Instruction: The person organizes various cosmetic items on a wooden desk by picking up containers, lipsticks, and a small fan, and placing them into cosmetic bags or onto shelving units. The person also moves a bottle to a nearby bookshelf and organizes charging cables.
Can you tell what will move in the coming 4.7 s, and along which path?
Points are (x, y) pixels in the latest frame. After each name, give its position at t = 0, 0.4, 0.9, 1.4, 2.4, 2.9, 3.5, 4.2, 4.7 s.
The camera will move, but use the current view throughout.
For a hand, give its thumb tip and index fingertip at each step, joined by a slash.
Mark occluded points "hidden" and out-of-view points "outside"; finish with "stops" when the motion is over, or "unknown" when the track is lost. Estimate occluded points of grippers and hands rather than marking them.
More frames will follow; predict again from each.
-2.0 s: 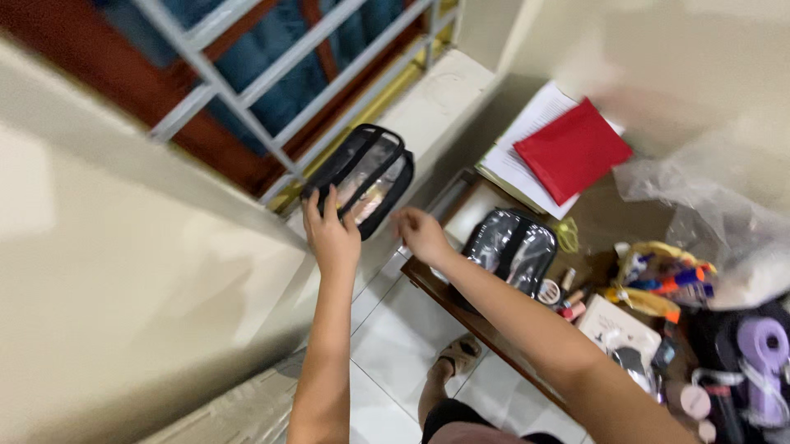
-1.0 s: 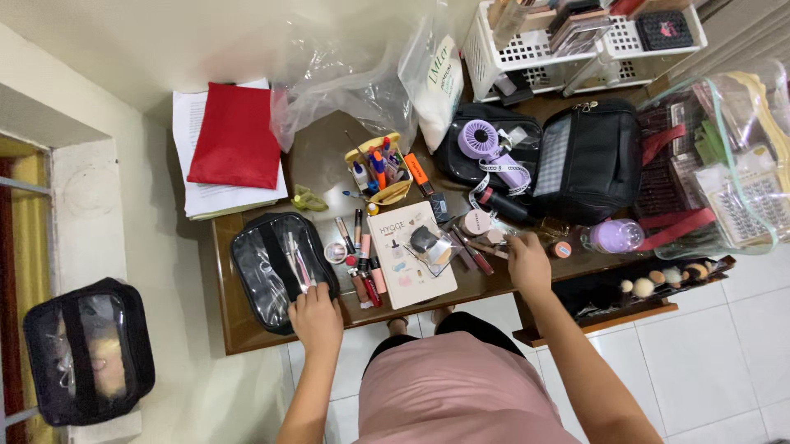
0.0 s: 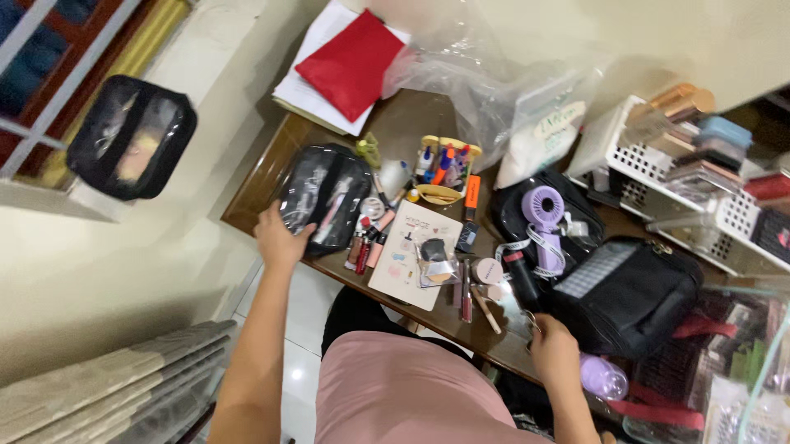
black clear-top pouch with beige sponges: (132, 137) (132, 137) (128, 158) (151, 158) (226, 207) (231, 210) (259, 181) stops
metal eyelash curler: (531, 328) (431, 319) (265, 283) (260, 277) (270, 257) hidden hidden hidden hidden
clear packet of makeup puffs: (434, 261) (434, 261) (434, 261) (434, 261) (434, 261) (434, 261) (422, 265) (454, 305) (563, 317)
left hand: (311, 227)/(272, 201) (277, 224)/(244, 209) (136, 208)/(138, 209) (141, 205)/(155, 196) (206, 244)/(170, 219) (162, 221)/(154, 195) (269, 258)/(272, 238) (456, 282)/(457, 266) (586, 313)/(577, 305)
right hand: (538, 326)/(537, 313) (436, 320)/(433, 309) (263, 272)/(261, 270) (256, 264)/(253, 262) (270, 256)/(270, 253) (235, 240)/(232, 212) (399, 277)/(434, 257) (469, 310)/(476, 298) (602, 334)/(604, 331)

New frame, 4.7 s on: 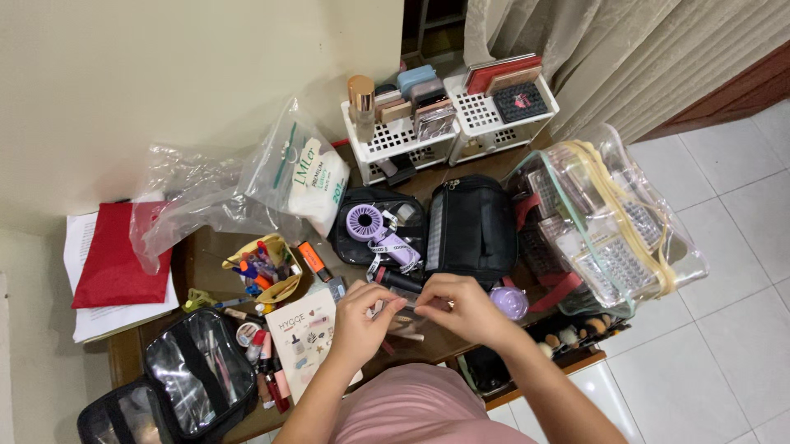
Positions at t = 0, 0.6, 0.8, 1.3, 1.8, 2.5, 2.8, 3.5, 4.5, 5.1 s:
clear packet of makeup puffs: (400, 316) (475, 111) (472, 116) stops
small black compact: (338, 290) (338, 290) (338, 290) (338, 290) (333, 302) (364, 230) (378, 152) (381, 123) hidden hidden
left hand: (402, 303)/(394, 302) (380, 309)/(379, 287) (351, 321)/(353, 303) (277, 364)/(277, 357) (292, 386)/(267, 377) (300, 394)/(271, 375) (294, 380)/(272, 368) (300, 367)/(289, 365) (261, 391)/(256, 385) (286, 406)/(282, 397)
right hand: (419, 310)/(421, 304) (495, 137)/(487, 128) (491, 145)/(480, 127) (446, 179)/(443, 155) (333, 316)/(325, 298) (342, 258)/(351, 214) (357, 167)/(369, 140) (364, 141)/(371, 128) (358, 287)/(350, 277) (366, 376)/(374, 363)

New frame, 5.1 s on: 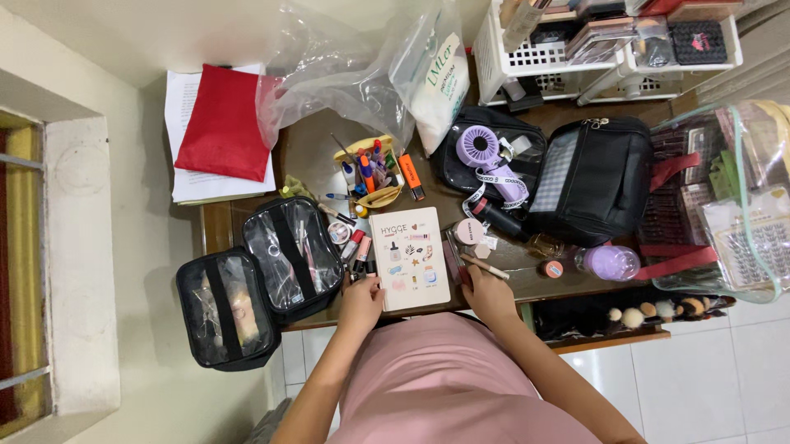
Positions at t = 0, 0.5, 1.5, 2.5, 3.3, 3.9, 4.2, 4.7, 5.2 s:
black cylindrical bottle: (500, 220) (500, 220) (555, 139) (593, 91) (572, 81) hidden hidden hidden hidden
beige concealer tube: (486, 266) (486, 266) (486, 266) (486, 266) (486, 266) (486, 266) (486, 266) (479, 262) (403, 283)
left hand: (383, 290)/(380, 281) (372, 293)/(363, 280) (383, 274)/(374, 262) (381, 260)/(369, 252) (375, 262)/(365, 255) (393, 260)/(388, 251) (396, 269)/(394, 258) (396, 276)/(394, 269) (412, 291)/(421, 291)
right hand: (463, 286)/(473, 277) (505, 258)/(509, 250) (559, 149)/(575, 134) (601, 93)/(623, 78) (578, 82)/(590, 82) (543, 229)/(539, 210) (533, 273)/(540, 260) (495, 278)/(498, 270) (410, 318)/(406, 305)

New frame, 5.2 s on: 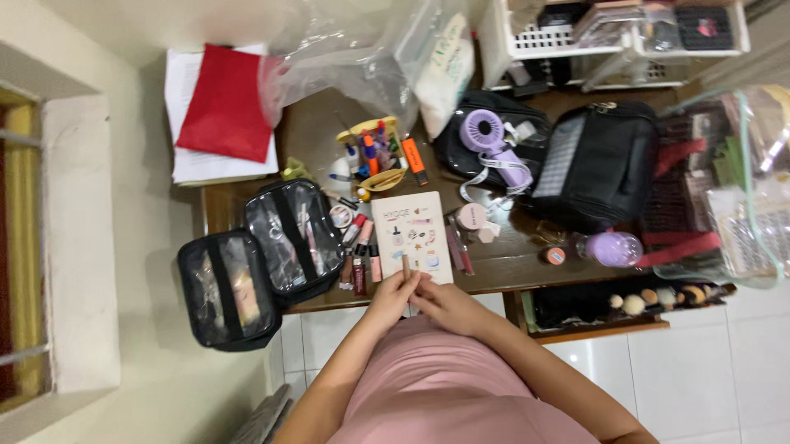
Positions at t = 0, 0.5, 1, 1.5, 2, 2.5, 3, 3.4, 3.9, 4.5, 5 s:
beige concealer tube: (406, 270) (378, 259) (350, 248) (322, 236) (368, 244) (423, 227) (444, 214) (418, 188) (366, 224) (329, 234) hidden
pair of pink tubes with black caps: (369, 250) (369, 250) (372, 248) (346, 246) (386, 233) (457, 214) (501, 197) (576, 62) outside (541, 11) (530, 1)
small tube with red cap: (354, 228) (354, 228) (354, 228) (354, 228) (354, 228) (354, 228) (354, 228) (354, 228) (354, 228) (354, 228) (361, 211)
left hand: (416, 276)/(424, 277) (354, 264)/(346, 262) (372, 238)/(356, 232) (336, 239)/(335, 241) (373, 243)/(379, 241) (447, 230)/(447, 225) (472, 213)/(471, 204) (449, 183)/(453, 174) (390, 213)/(397, 206) (345, 223)/(349, 220) (351, 216)/(343, 206)
right hand: (414, 302)/(410, 289) (452, 261)/(459, 239) (404, 281)/(400, 270) (363, 272)/(376, 260) (391, 237)/(392, 226) (458, 220)/(461, 212) (501, 204)/(496, 183) (571, 72)/(576, 57) (527, 16)/(541, 6) (532, 39)/(544, 19) (440, 188)/(437, 172)

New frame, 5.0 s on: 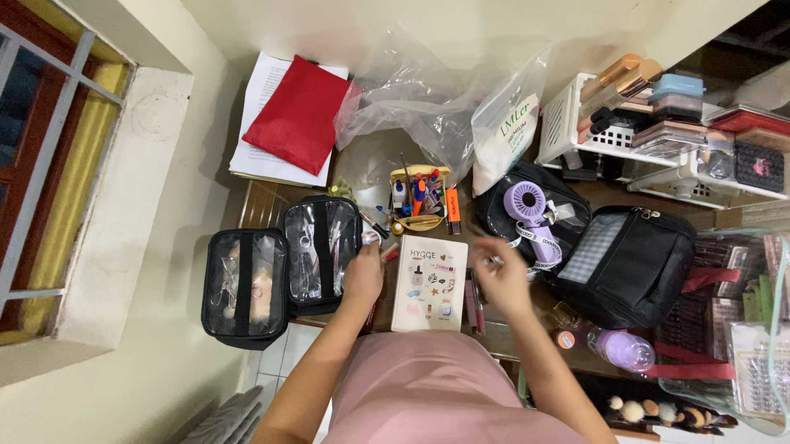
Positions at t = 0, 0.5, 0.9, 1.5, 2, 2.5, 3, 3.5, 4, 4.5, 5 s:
beige concealer tube: hidden hidden hidden hidden hidden hidden hidden (340, 232) (359, 235) (378, 238) (454, 298)
small tube with red cap: (388, 254) (456, 269) (637, 147) (613, 126) stops
slim black makeup tube: hidden hidden (377, 227) (379, 225) (385, 236) (370, 235) (385, 212) (351, 253) (364, 230) (388, 237) (461, 299)
small round white jar: (370, 239) (370, 239) (370, 239) (370, 239) (370, 239) (370, 239) (370, 239) (370, 239) (373, 245) (414, 267) (468, 295)
left hand: (379, 259)/(375, 247) (415, 274)/(412, 262) (368, 242)/(365, 232) (361, 242)/(364, 231) (373, 234)/(374, 228) (367, 241)/(371, 223) (393, 218)/(383, 213) (355, 237)/(360, 244) (376, 240)/(358, 232) (381, 249)/(370, 242) (463, 312)/(459, 280)
right hand: (474, 260)/(475, 245) (464, 274)/(463, 264) (628, 147)/(635, 145) (608, 151)/(628, 136) (526, 268)/(527, 257) (469, 291)/(463, 281) (471, 302)/(462, 293) (478, 332)/(474, 324) (473, 340)/(466, 332) (470, 337)/(462, 327) (462, 307)/(462, 288)

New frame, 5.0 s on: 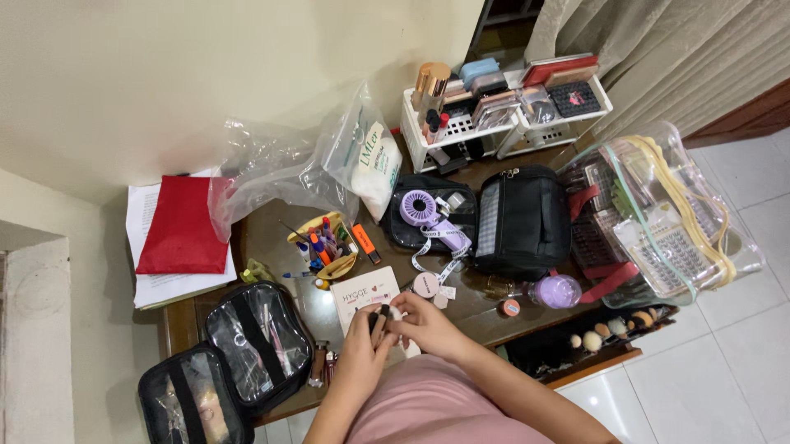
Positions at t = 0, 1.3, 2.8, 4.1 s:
beige concealer tube: (375, 323) (320, 341) hidden (374, 297)
slim black makeup tube: (381, 321) (331, 326) (337, 353) (382, 299)
small round white jar: (395, 313) (461, 124) stops
red and brown lip gloss pair: (323, 365) hidden (337, 360) (403, 306)
mauve lip gloss pair: (413, 316) (413, 316) (421, 323) (422, 296)
left hand: (388, 331)/(372, 305) (342, 332)/(344, 342) (349, 367)/(331, 369) (398, 298)/(404, 296)
right hand: (389, 327)/(385, 310) (455, 145)/(453, 135) (422, 344)/(436, 330) (421, 311)/(410, 308)

